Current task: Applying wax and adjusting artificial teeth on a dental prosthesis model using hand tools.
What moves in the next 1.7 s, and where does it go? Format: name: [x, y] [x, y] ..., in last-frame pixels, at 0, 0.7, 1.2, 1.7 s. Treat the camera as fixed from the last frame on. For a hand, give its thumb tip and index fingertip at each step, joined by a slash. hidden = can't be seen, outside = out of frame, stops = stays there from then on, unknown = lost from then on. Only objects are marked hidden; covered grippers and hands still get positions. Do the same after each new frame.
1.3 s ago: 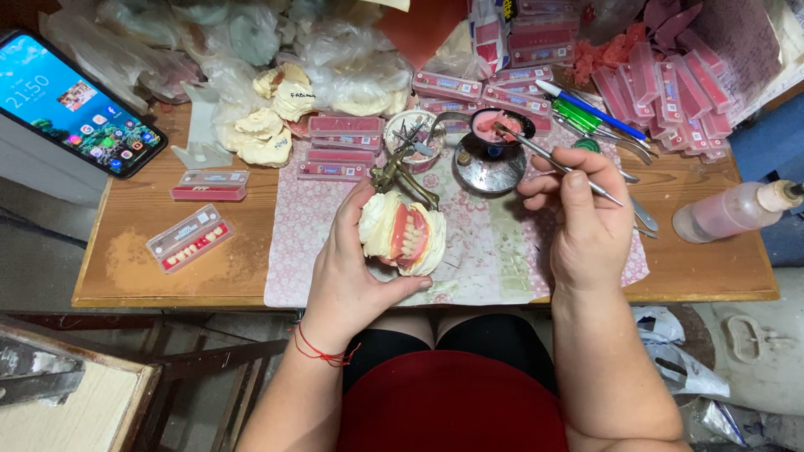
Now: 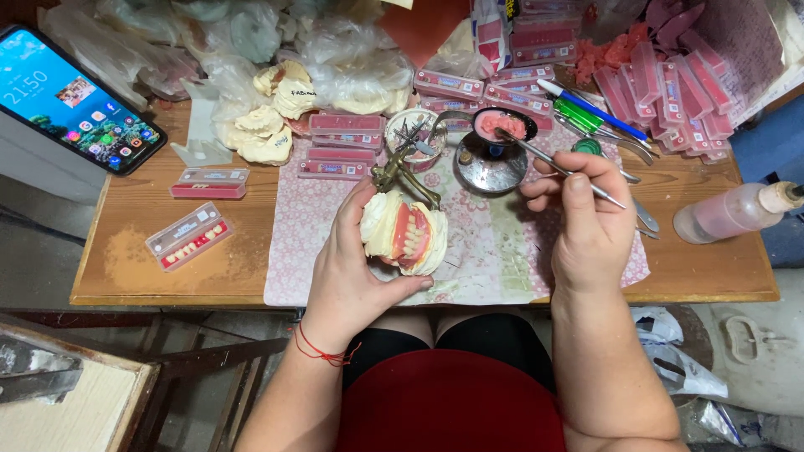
metal wax spatula: [560, 168] [573, 174] [574, 174] [508, 254]
left hand: [427, 286]/[370, 190] [427, 286]/[370, 191] [430, 286]/[372, 194] [431, 293]/[363, 207]
right hand: [575, 173]/[561, 160] [589, 173]/[569, 164] [593, 184]/[575, 173] [532, 267]/[514, 255]

